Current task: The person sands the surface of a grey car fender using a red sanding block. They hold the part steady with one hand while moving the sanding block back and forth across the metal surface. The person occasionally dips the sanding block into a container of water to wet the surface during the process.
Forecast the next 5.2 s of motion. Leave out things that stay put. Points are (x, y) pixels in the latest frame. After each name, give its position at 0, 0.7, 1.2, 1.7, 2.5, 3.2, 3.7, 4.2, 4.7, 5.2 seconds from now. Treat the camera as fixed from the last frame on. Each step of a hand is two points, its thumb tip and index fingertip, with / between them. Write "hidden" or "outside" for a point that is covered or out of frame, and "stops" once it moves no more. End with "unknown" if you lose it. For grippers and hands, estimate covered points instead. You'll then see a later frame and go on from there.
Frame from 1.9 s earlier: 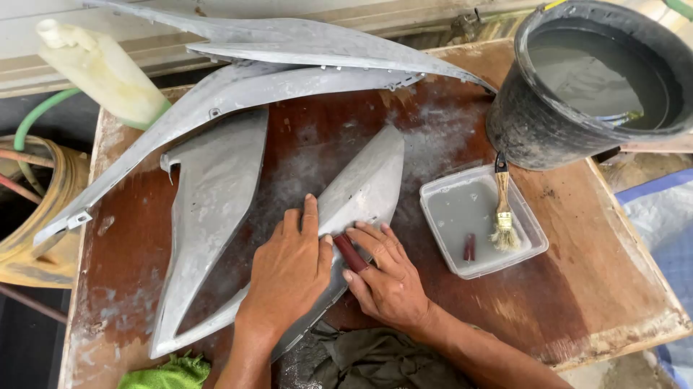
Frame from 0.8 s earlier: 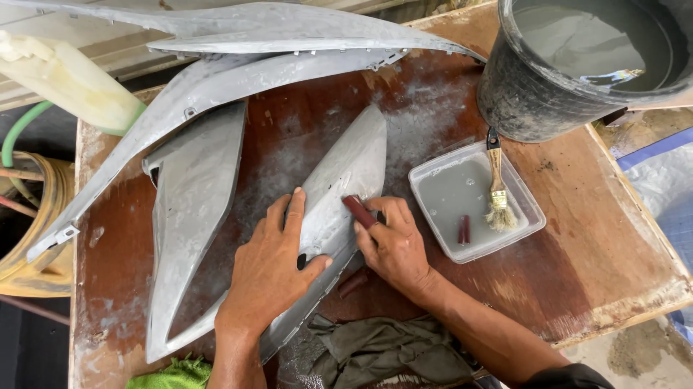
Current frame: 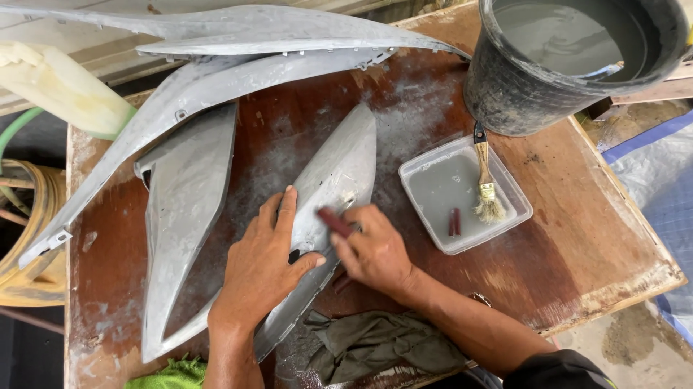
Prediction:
red sanding block: (335, 223) (347, 220) (333, 238) (342, 221) (327, 227) (342, 204) (334, 242) (342, 235) (347, 227) (364, 204)
right hand: (334, 232)/(333, 224) (347, 234)/(348, 235) (335, 251)/(324, 236) (342, 231)/(343, 230) (323, 244)/(333, 241) (341, 219)/(343, 214) (334, 257)/(326, 244) (338, 249)/(339, 249) (343, 242)/(347, 243) (361, 217)/(368, 229)

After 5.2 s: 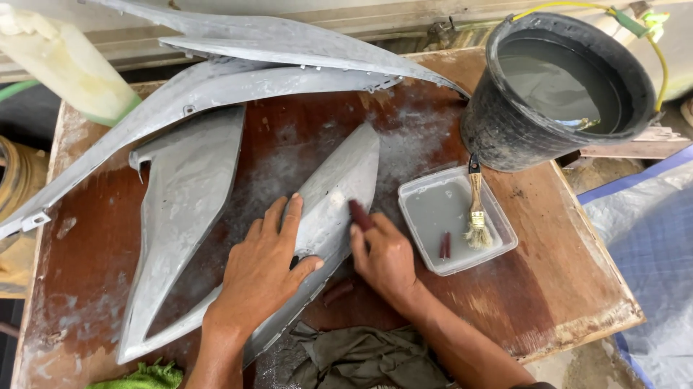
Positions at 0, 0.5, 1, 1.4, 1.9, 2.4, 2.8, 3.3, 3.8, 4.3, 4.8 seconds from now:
red sanding block: (361, 216) (373, 201) (370, 200) (360, 200) (354, 195) (354, 190) (359, 183) (347, 201) (327, 224) (315, 244) (328, 243)
grey zigzag fender panel: (321, 214) (320, 216) (319, 215) (319, 215) (319, 212) (319, 213) (320, 212) (318, 213) (313, 202) (312, 199) (311, 209)
right hand: (357, 229)/(362, 241) (366, 215)/(372, 227) (362, 215)/(367, 228) (356, 215)/(355, 217) (351, 207)/(348, 200) (350, 204)/(351, 204) (351, 197)/(357, 216) (343, 218)/(336, 197) (329, 236)/(315, 224) (321, 259)/(303, 239) (337, 253)/(318, 246)

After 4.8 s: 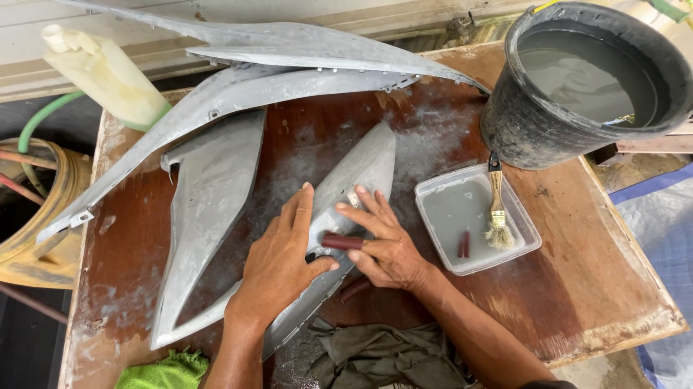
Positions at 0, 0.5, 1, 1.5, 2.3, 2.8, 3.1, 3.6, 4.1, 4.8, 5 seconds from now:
red sanding block: (342, 242) (356, 234) (369, 216) (351, 228) (360, 202) (358, 193) (343, 205) (367, 180) (356, 211) (372, 201) (343, 235)
left hand: (334, 268)/(303, 191) (334, 268)/(304, 192) (330, 263)/(306, 196) (331, 264)/(305, 195) (331, 266)/(305, 197) (331, 267)/(303, 197) (335, 266)/(298, 197) (332, 266)/(311, 203) stops
right hand: (351, 252)/(333, 245) (361, 244)/(347, 233) (367, 230)/(369, 238) (351, 242)/(343, 228) (357, 218)/(355, 225) (352, 212)/(364, 233) (341, 225)/(345, 226) (362, 197)/(368, 204) (351, 227)/(363, 242) (367, 217)/(373, 228) (342, 250)/(341, 252)

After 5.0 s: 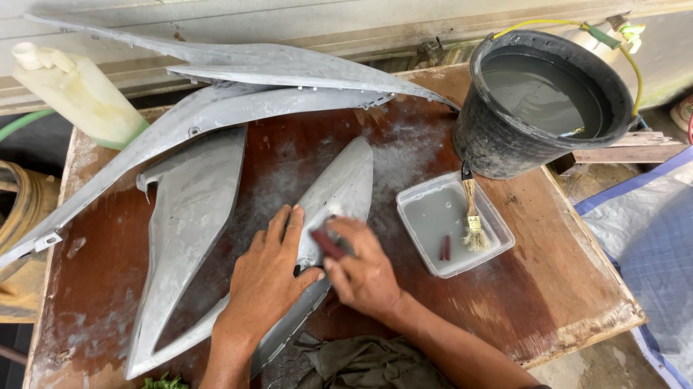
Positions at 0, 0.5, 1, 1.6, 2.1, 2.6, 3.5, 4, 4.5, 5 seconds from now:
red sanding block: (327, 243) (336, 243) (368, 207) (369, 207) (369, 202) (347, 227) (330, 267) (331, 272) (318, 305) (293, 338)
grey zigzag fender panel: (315, 215) (318, 218) (321, 219) (322, 204) (305, 214) (305, 223) (297, 236) stops
left hand: (317, 275)/(294, 211) (320, 273)/(294, 212) (325, 258)/(294, 211) (324, 229)/(286, 205) (290, 253)/(261, 218) (286, 260)/(257, 236) (277, 264)/(275, 239) (285, 259)/(275, 259) stops
right hand: (327, 259)/(325, 261) (335, 255)/(337, 261) (365, 220)/(363, 224) (362, 223)/(361, 210) (364, 217)/(360, 203) (342, 242)/(344, 242) (326, 279)/(333, 281) (330, 284)/(334, 288) (319, 314)/(332, 318) (296, 343)/(301, 341)

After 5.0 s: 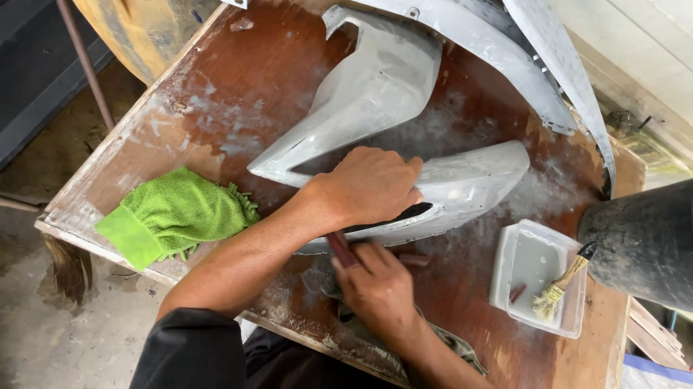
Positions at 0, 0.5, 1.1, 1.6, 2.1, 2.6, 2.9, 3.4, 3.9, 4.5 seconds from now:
red sanding block: (341, 250) (322, 255) (377, 244) (409, 236) (436, 226) (434, 226) (439, 224) (424, 234) (424, 233) (432, 228)
left hand: (409, 189)/(393, 184) (411, 190)/(395, 185) (410, 188)/(392, 184) (409, 190)/(390, 187) (410, 191)/(411, 159) stops
right hand: (341, 255)/(346, 258) (321, 260)/(321, 254) (373, 254)/(376, 255) (404, 241)/(401, 251) (426, 232)/(428, 238) (426, 234)/(424, 238) (430, 231)/(429, 235) (416, 239)/(417, 242) (417, 238)/(415, 244) (424, 234)/(424, 241)

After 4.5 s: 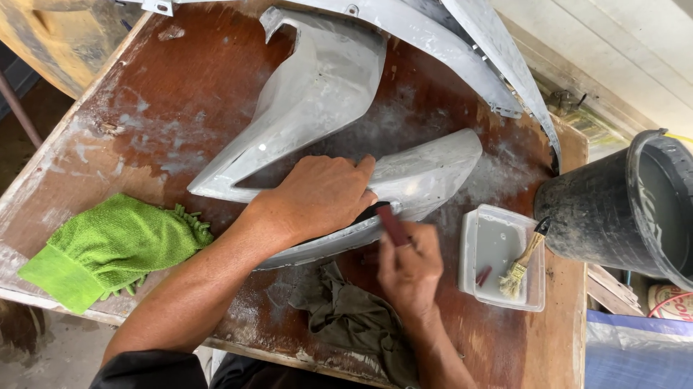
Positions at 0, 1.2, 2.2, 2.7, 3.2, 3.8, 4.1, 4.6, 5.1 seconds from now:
red sanding block: (392, 225) (368, 241) (506, 234) (493, 239) (491, 218) (392, 222) (378, 226) (392, 228) (389, 228)
grey zigzag fender panel: (390, 178) (388, 179) (380, 168) (380, 168) (380, 168) (405, 174) (393, 178) (397, 179) (399, 179)
left hand: (363, 191)/(364, 162) (369, 193)/(349, 189) (433, 267)/(452, 234) (493, 285)/(463, 270) (466, 237)/(467, 220) (383, 192)/(399, 166) (364, 189)/(387, 167) (370, 193)/(388, 158) (375, 183)/(388, 159)
right hand: (385, 233)/(385, 239) (363, 250)/(359, 251) (499, 237)/(491, 257) (487, 244)/(493, 258) (481, 223)/(478, 237) (383, 229)/(384, 229) (370, 232)/(374, 235) (384, 232)/(388, 231) (380, 235)/(383, 234)

